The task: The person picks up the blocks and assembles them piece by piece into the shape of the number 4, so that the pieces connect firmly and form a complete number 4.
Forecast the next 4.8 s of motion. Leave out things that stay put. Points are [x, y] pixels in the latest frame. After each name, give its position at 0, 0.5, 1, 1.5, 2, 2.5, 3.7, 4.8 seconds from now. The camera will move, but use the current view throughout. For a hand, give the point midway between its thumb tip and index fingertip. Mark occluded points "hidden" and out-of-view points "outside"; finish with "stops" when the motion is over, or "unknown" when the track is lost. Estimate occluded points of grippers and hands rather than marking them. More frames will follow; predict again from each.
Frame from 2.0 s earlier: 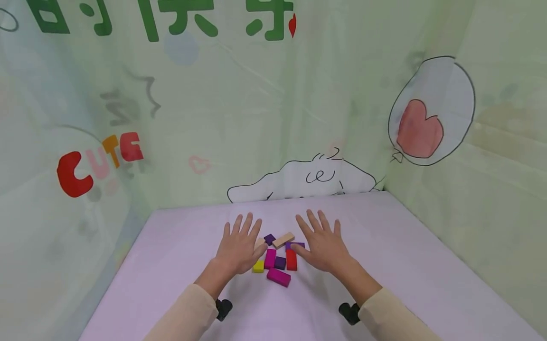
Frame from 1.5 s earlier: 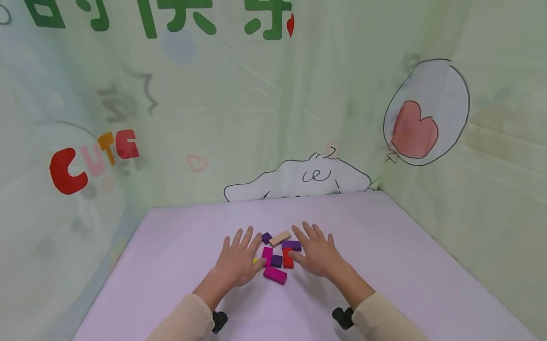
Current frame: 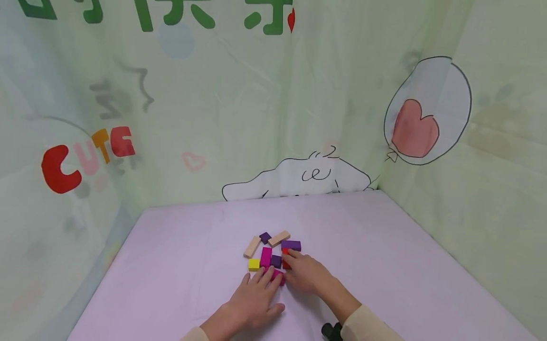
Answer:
magenta rectangular block: [277, 277] [277, 276] [278, 278] [279, 280] [280, 284] [287, 303] stops
left hand: [297, 291] [296, 294] [292, 297] [290, 302] [288, 308] [293, 321] [299, 317] [300, 314]

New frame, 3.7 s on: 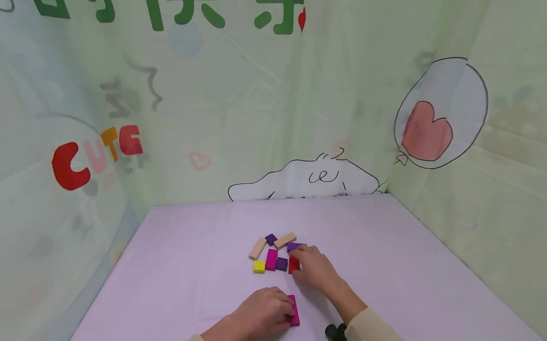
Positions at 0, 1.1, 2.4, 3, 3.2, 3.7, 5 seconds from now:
red rectangular block: [293, 264] [295, 261] [290, 287] stops
right hand: [304, 266] [304, 264] [300, 290] stops

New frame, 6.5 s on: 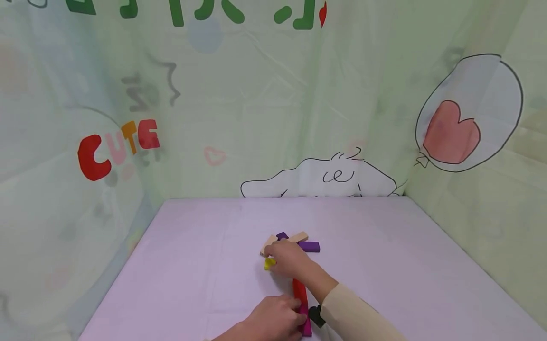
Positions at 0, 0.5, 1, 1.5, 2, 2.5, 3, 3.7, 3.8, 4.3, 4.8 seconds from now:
small yellow block: [269, 263] [269, 264] [271, 260] [279, 261] [288, 263] [294, 267] [297, 270] stops
right hand: [280, 263] [279, 264] [281, 262] [290, 265] [299, 268] [303, 271] [307, 273] [309, 275] stops

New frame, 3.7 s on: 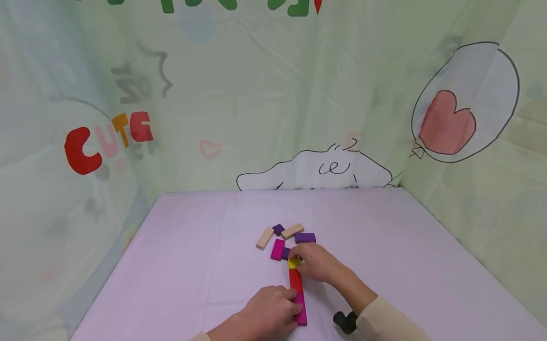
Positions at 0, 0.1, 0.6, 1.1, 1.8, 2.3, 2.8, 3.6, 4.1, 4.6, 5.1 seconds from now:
left hand: [313, 321] [313, 321] [313, 320] [313, 321] [314, 321] [313, 320] [313, 321] [313, 320] [300, 277] [291, 251] [294, 254]
right hand: [305, 267] [305, 267] [306, 268] [305, 271] [307, 282] [307, 288] stops

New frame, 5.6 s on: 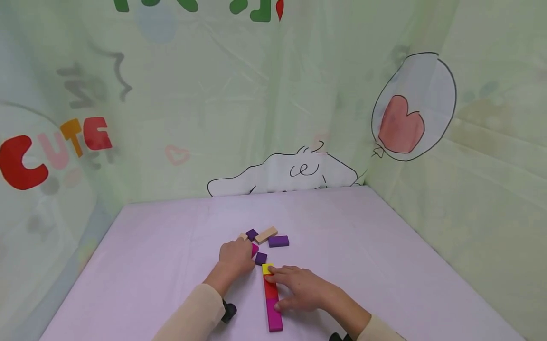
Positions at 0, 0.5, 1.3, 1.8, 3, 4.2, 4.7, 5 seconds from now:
magenta rectangular block: [254, 250] [251, 249] [249, 267] [253, 271] [256, 271] [258, 267] stops
left hand: [263, 258] [259, 255] [260, 269] [262, 273] [263, 271] [282, 286] stops

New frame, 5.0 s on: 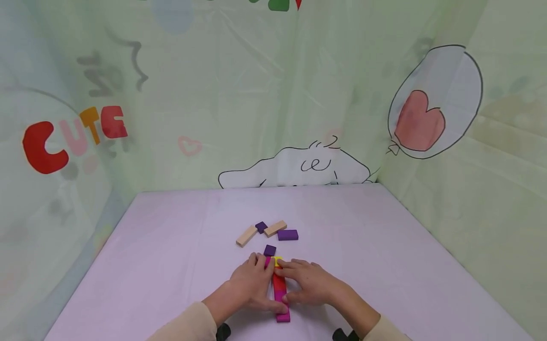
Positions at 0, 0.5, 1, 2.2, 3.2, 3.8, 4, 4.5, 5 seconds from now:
purple rectangular block: [288, 235] [288, 235] [288, 235] [285, 235] [285, 235] [291, 236] [293, 237] [292, 244] [291, 255]
right hand: [292, 286] [291, 286] [291, 286] [299, 231] [300, 235] [305, 236] [306, 238] [304, 246] [305, 257]

